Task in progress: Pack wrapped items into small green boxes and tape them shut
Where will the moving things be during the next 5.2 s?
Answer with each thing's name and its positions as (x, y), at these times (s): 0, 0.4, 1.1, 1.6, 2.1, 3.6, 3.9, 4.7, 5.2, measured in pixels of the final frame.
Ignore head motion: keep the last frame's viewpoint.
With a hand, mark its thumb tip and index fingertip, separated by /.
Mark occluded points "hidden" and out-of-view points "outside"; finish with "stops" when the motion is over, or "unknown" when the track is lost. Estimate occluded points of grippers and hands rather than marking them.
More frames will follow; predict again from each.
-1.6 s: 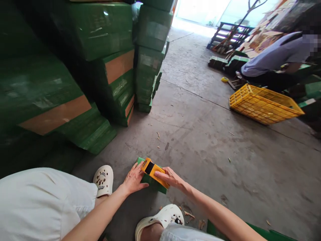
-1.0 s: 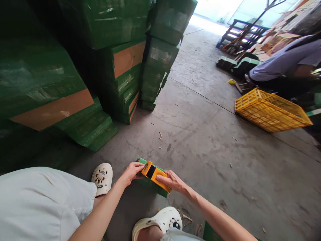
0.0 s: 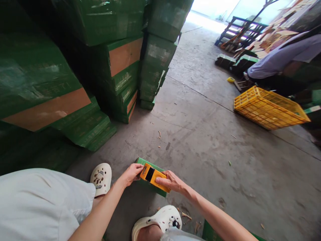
yellow tape dispenser: (154, 177) (154, 177) (156, 176) (157, 180) (158, 180) (175, 179) (173, 177) (161, 169) (164, 170)
left hand: (148, 167)/(146, 170) (146, 165)/(146, 169) (141, 163)/(140, 166) (138, 164)/(136, 168) (143, 165)/(141, 169) (144, 180)/(147, 163) (144, 172)/(143, 172) (147, 180)/(151, 168) (147, 190)/(155, 172)
right hand: (156, 180)/(158, 184) (156, 181)/(159, 184) (158, 178)/(161, 185) (160, 183)/(163, 187) (160, 184)/(163, 189) (180, 166)/(181, 188) (175, 164)/(173, 181) (162, 163)/(161, 174) (165, 164)/(163, 176)

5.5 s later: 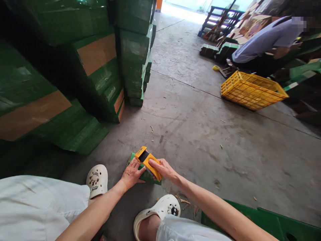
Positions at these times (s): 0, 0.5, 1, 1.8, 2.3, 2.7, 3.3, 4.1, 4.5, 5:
yellow tape dispenser: (149, 162) (147, 162) (147, 163) (150, 164) (146, 166) (146, 166) (144, 167) (142, 167) (142, 166) (144, 168)
left hand: (143, 182)/(146, 166) (142, 179)/(140, 160) (137, 166)/(131, 157) (140, 151)/(141, 160) (133, 150)/(132, 153) (123, 151)/(123, 154) (118, 154)/(118, 157) (130, 159)/(129, 159) (127, 161)/(128, 160) (130, 166)/(133, 153)
right hand: (149, 160)/(151, 171) (146, 160)/(151, 169) (146, 161)/(151, 170) (150, 164)/(154, 171) (147, 167)/(151, 173) (146, 168)/(151, 173) (142, 168)/(154, 171) stops

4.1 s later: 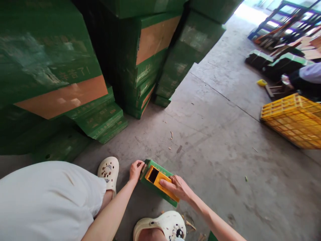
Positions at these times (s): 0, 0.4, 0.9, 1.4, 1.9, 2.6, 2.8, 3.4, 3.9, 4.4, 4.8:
yellow tape dispenser: (160, 182) (161, 181) (163, 184) (165, 189) (179, 197) (180, 202) (197, 211) (195, 212) (184, 215) outside (209, 235)
small green cardboard box: (159, 183) (159, 183) (161, 185) (160, 184) (159, 182) (161, 184) (162, 184) (161, 184) (154, 189) stops
left hand: (144, 163)/(143, 163) (141, 165)/(142, 164) (145, 173)/(149, 158) (144, 186)/(156, 166) (144, 186)/(157, 167) (154, 193)/(166, 173) (154, 192)/(166, 173) (159, 198)/(174, 177) (157, 202)/(172, 187) stops
right hand: (160, 182)/(172, 187) (160, 183)/(172, 188) (160, 183)/(171, 189) (161, 188)/(171, 194) (176, 195)/(185, 203) (175, 202)/(184, 207) (189, 209)/(197, 217) (188, 208)/(196, 217) (181, 216)/(185, 214) outside (203, 235)/(209, 238)

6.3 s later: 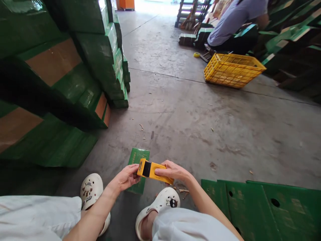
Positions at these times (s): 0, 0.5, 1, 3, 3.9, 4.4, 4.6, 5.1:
yellow tape dispenser: (154, 171) (165, 175) (163, 172) (145, 168) (151, 164) (152, 169) (152, 172) (160, 173)
small green cardboard box: (137, 171) (137, 171) (137, 171) (122, 165) (136, 167) (130, 163) stops
left hand: (141, 165)/(140, 167) (122, 156)/(121, 158) (123, 157)/(122, 160) (115, 161)/(111, 152) (132, 173)/(124, 157) (133, 179)/(119, 161) (131, 178)/(119, 159) (130, 175)/(117, 157)
right hand: (155, 172)/(162, 177) (163, 176)/(173, 180) (160, 173)/(172, 175) (141, 169)/(150, 172) (144, 165)/(153, 170) unknown

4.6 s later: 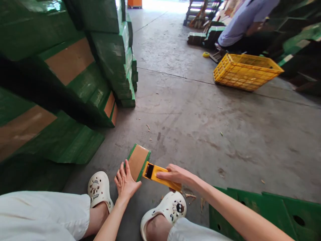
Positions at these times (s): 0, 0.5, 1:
yellow tape dispenser: (160, 175) (169, 177) (158, 173)
right hand: (154, 174)/(165, 181) (167, 176)/(178, 184) (154, 172)/(163, 177)

